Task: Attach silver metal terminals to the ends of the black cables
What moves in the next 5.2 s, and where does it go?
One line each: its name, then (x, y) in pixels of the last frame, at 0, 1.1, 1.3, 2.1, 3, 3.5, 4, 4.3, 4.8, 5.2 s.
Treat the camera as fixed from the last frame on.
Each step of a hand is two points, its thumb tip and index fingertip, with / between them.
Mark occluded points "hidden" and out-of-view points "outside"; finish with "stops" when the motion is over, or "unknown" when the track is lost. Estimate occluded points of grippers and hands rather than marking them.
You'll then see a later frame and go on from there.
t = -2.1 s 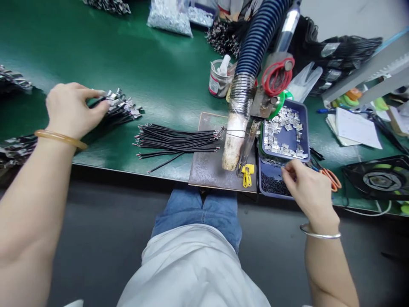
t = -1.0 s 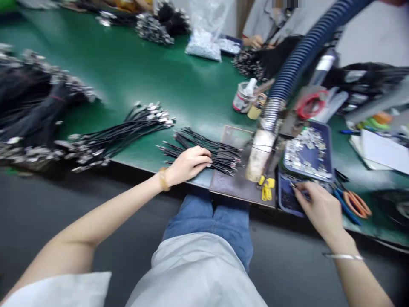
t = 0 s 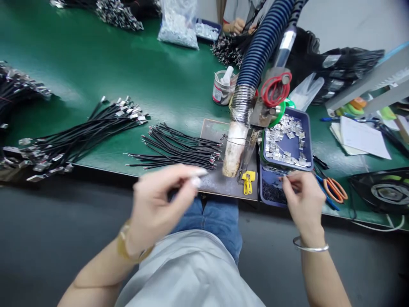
black cable: hidden (223, 199) (223, 200) (227, 201) (221, 190) (223, 188) (223, 191) (220, 191) (222, 186) (222, 187)
silver metal terminal: hidden (242, 193) (242, 192) (239, 191) (237, 187) stops
right hand: (285, 178)/(287, 183) (243, 198)/(241, 197) (243, 197)/(241, 199) (241, 198)/(239, 200) (241, 194)/(241, 196) (240, 193)/(239, 193) (240, 197)/(241, 198) (244, 192)/(242, 194) (243, 189)/(242, 190) (243, 193)/(244, 196)

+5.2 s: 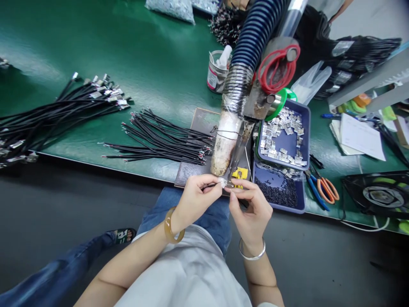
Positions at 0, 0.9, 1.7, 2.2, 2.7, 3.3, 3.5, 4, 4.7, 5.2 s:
black cable: (208, 186) (209, 188) (209, 192) (211, 204) (206, 208) (212, 200) (211, 200) (210, 202) (210, 204) (205, 204)
silver metal terminal: (226, 184) (228, 184) (227, 187) (232, 193) (232, 219) (232, 190) (230, 190) (229, 190) (229, 195) (227, 201)
left hand: (224, 185)/(225, 191) (221, 185)/(228, 189) (222, 191)/(227, 195) (224, 204)/(225, 209) (229, 220)/(222, 220) (222, 199)/(221, 205) (221, 197)/(220, 206) (219, 198)/(220, 207) (217, 201)/(219, 207) (221, 204)/(226, 207)
right hand: (231, 194)/(232, 198) (229, 189)/(228, 191) (233, 194)/(232, 197) (231, 203)/(230, 209) (267, 178)/(269, 182) (238, 197)/(239, 196) (235, 197)/(236, 195) (231, 199)/(230, 198) (231, 199)/(232, 190) (233, 203)/(230, 196)

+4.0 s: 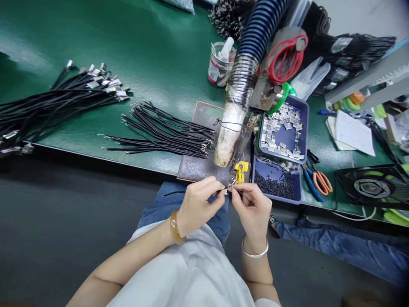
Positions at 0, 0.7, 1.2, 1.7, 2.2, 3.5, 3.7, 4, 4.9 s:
black cable: (213, 194) (213, 195) (209, 195) (207, 193) (209, 188) (209, 191) (209, 189) (212, 187) (213, 184)
silver metal terminal: (232, 182) (232, 187) (230, 192) (232, 195) (230, 184) (232, 187) (231, 185) (230, 180) (229, 179)
left hand: (222, 189)/(223, 198) (220, 192)/(222, 197) (225, 195)/(229, 198) (225, 196)/(225, 201) (222, 186)/(223, 191) (224, 188)/(229, 190) (221, 184)/(227, 188) (224, 180)/(229, 184) (225, 180)/(229, 184)
right hand: (233, 190)/(232, 189) (233, 191)/(234, 182) (235, 194)/(232, 188) (277, 170)/(275, 174) (274, 173)/(274, 177) (250, 194)/(250, 183) (247, 192)/(250, 187) (233, 185)/(232, 187) (233, 186)/(233, 189)

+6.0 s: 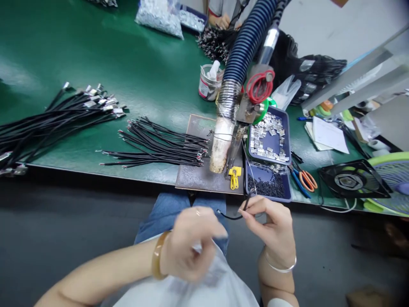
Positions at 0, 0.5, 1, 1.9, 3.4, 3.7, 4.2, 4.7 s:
black cable: (235, 217) (201, 197) (181, 201) (194, 186) (208, 188) (209, 186) (210, 182) (209, 183)
left hand: (221, 236)/(231, 240) (204, 192)/(209, 192) (190, 208)/(186, 214) (214, 186)/(215, 187) (225, 188)/(224, 194) (225, 186)/(223, 193) (224, 181)/(224, 186) (223, 180)/(225, 186)
right hand: (240, 211)/(247, 221) (226, 212)/(225, 216) (287, 140)/(285, 140) (273, 159)/(276, 164) (233, 194)/(233, 195) (230, 194)/(230, 197) (230, 189)/(230, 191) (229, 189)/(229, 190)

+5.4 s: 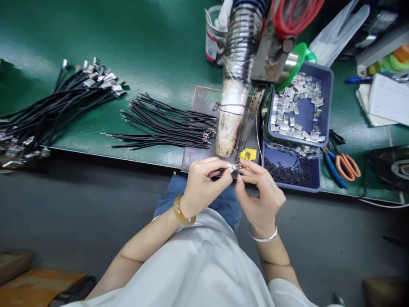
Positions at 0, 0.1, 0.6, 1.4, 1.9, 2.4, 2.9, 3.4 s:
silver metal terminal: (234, 167) (234, 169) (235, 174) (236, 167) (236, 167) (235, 170) (237, 177) (233, 169)
left hand: (228, 169)/(234, 172) (229, 171)/(234, 175) (229, 177)/(236, 177) (228, 168)/(236, 169) (228, 169)/(235, 169) (227, 170)/(234, 170) (232, 180)/(233, 187) (227, 170)/(232, 174)

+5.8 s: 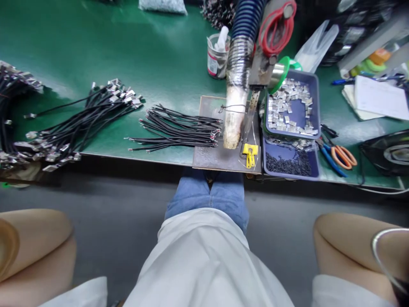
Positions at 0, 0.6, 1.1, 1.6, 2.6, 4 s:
bundle of black cables with stripped ends: (181, 130) (181, 130) (183, 127) (175, 137) (169, 133) (169, 133)
black cable: hidden hidden hidden hidden (194, 132) (226, 172)
silver metal terminal: hidden hidden hidden hidden (289, 154) (245, 166)

